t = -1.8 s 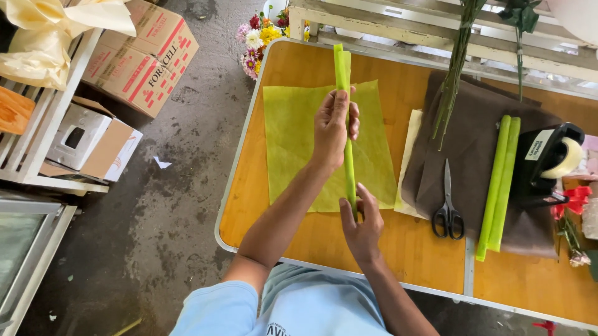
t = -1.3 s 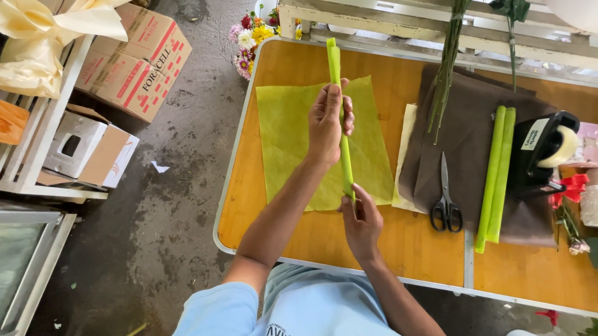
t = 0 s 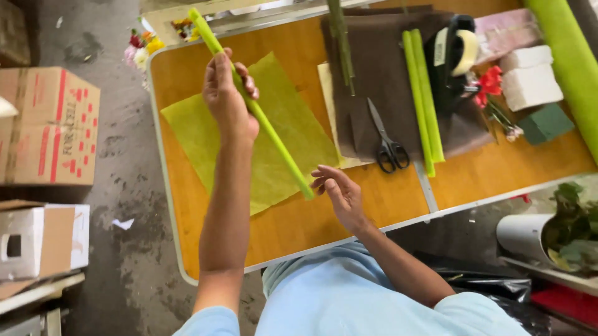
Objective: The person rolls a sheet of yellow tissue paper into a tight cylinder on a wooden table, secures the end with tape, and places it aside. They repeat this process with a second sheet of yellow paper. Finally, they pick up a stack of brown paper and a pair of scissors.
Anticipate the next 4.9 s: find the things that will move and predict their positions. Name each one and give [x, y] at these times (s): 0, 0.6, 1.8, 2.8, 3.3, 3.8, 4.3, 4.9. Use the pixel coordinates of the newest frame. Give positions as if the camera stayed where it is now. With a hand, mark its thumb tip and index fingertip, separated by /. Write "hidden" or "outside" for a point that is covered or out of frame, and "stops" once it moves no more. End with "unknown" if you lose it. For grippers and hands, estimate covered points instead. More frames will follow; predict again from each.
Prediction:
rolled yellow-green paper tube: [252, 105] [367, 136] [366, 130] [384, 113] [387, 110] [381, 111] stops
left hand: [223, 57]/[232, 55] [418, 118]/[411, 115] [421, 118]/[416, 112] [459, 107]/[451, 111] [470, 107]/[466, 108] [466, 113]/[463, 111] [462, 114]/[462, 112] [459, 114]/[457, 109]
right hand: [328, 182]/[318, 168] [497, 84]/[485, 91] [487, 93]/[479, 101] [487, 110]/[503, 107] [487, 114]/[497, 113] [479, 114]/[491, 104] [500, 111]/[491, 102] [468, 97]/[467, 100]

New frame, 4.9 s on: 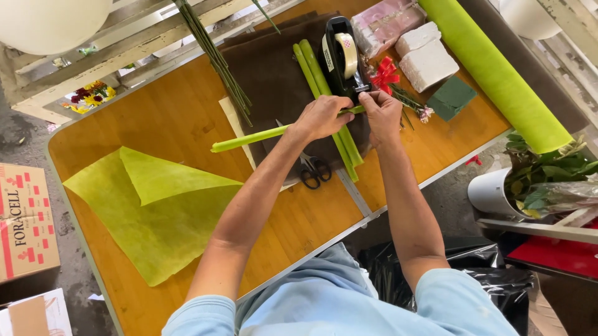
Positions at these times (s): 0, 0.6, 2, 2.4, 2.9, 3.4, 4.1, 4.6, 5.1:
rolled yellow-green paper tube: [286, 130] [275, 144] [133, 214] [132, 241] [128, 231] [118, 230] [234, 142] [225, 164] [274, 157]
left hand: [352, 114]/[352, 108] [344, 136]/[349, 129] [133, 218]/[133, 197] [119, 196]/[129, 173] [115, 186]/[116, 160] [143, 193]/[119, 185] [158, 148]/[188, 127] [205, 111]/[214, 96] [301, 126]/[307, 126]
right hand: [362, 92]/[362, 95] [383, 104]/[355, 111] [197, 197]/[185, 171] [135, 187]/[136, 182] [125, 181]/[120, 175] [150, 194]/[163, 183] [284, 231]/[289, 231] [260, 269]/[257, 242] [368, 103]/[362, 104]

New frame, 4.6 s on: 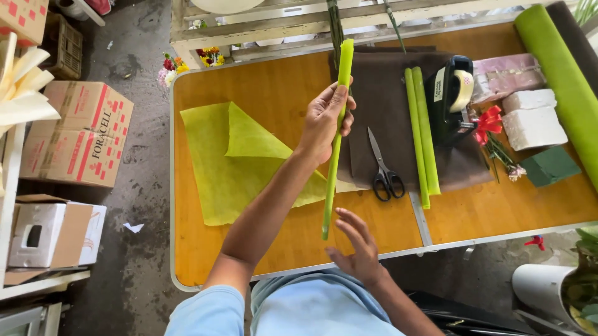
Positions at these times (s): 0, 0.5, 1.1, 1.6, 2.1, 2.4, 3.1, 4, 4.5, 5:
rolled yellow-green paper tube: [336, 142] [383, 151] [395, 148] [402, 148] [386, 147] [379, 144] [379, 133] [390, 135] stops
left hand: [345, 91]/[353, 82] [422, 132]/[423, 136] [451, 150]/[446, 146] [456, 140]/[461, 140] [461, 147]/[458, 145] [455, 146]/[450, 149] [448, 140]/[439, 142] [462, 141]/[456, 138] [465, 143]/[459, 141] [468, 141]/[462, 140]
right hand: [327, 247]/[336, 221] [481, 136]/[473, 136] [483, 139]/[474, 141] [461, 153]/[471, 138] [467, 146]/[466, 142] [497, 118]/[483, 125] [483, 111]/[477, 119] [481, 142]/[488, 143] [485, 135]/[493, 142] [481, 144]/[488, 151]

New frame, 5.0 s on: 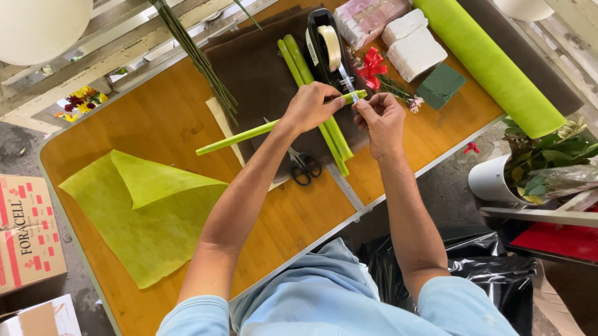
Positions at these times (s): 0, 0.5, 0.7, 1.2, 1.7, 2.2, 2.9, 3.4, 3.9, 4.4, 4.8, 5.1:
rolled yellow-green paper tube: [278, 124] [276, 127] [275, 127] [276, 116] [276, 119] [272, 134] [194, 213] [85, 282] [113, 248] [110, 255] [90, 233] [82, 236]
left hand: [345, 101]/[344, 101] [345, 102]/[345, 102] [343, 101]/[345, 102] [339, 102]/[343, 94] [338, 105]/[340, 94] [337, 122]/[337, 107] [282, 184]/[279, 169] [202, 226]/[199, 218] [157, 216]/[160, 190] [139, 203]/[143, 179] [130, 202]/[117, 178] [126, 200]/[98, 180]
right hand: [360, 99]/[370, 103] [366, 109]/[372, 108] [372, 113]/[373, 110] [356, 90]/[355, 88] [346, 84]/[347, 87] [351, 95]/[346, 98] [303, 164]/[281, 158] [219, 232]/[203, 192] [211, 180]/[185, 152] [157, 178]/[163, 176] [145, 193]/[155, 174] [136, 186]/[142, 172]

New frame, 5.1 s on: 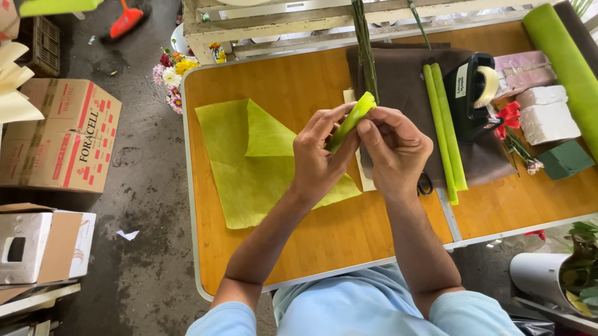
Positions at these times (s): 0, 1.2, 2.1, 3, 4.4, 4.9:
rolled yellow-green paper tube: [336, 142] [362, 130] [434, 120] [393, 139] stops
yellow-green tissue paper sheet: [262, 164] [262, 164] [262, 164] [271, 147] [274, 154] [276, 157]
left hand: [358, 130]/[353, 103] [317, 93]/[291, 82] [243, 195]/[223, 182] [278, 218]/[278, 213] [262, 215]/[258, 215] [277, 208]/[272, 200]
right hand: [361, 123]/[370, 113] [365, 166]/[369, 146] [424, 132]/[427, 124] [333, 131]/[335, 116] [316, 200]/[318, 198] [316, 193]/[316, 190]

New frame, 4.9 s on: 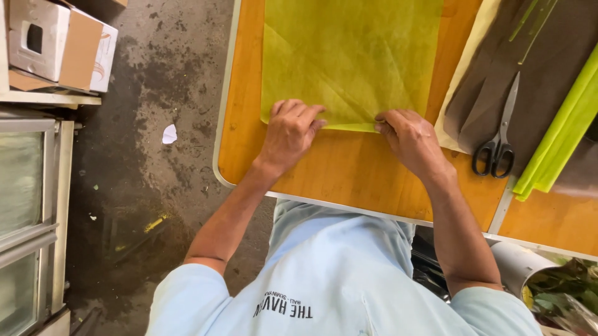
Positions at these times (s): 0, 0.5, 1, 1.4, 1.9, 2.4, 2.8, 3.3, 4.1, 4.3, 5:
yellow-green tissue paper sheet: [349, 56] [349, 60] [347, 62] [349, 63] [349, 61] [351, 60] [351, 59] [357, 60] [345, 68] [345, 73] [352, 77]
left hand: [325, 123]/[323, 110] [318, 123]/[318, 114] [309, 123]/[315, 127] [321, 126]/[317, 124] [312, 121]/[308, 117] [309, 120]/[304, 117] [306, 116]/[299, 118] [308, 124]/[300, 125] [297, 131]/[302, 134] stops
right hand: [378, 125]/[380, 122] [380, 125]/[383, 117] [391, 129]/[382, 132] [378, 128]/[382, 132] [380, 125]/[387, 129] [385, 123]/[388, 128] [385, 123]/[387, 128] [386, 134]/[390, 139] [379, 139]/[383, 139] [382, 140]/[385, 140] [383, 147]/[383, 148]

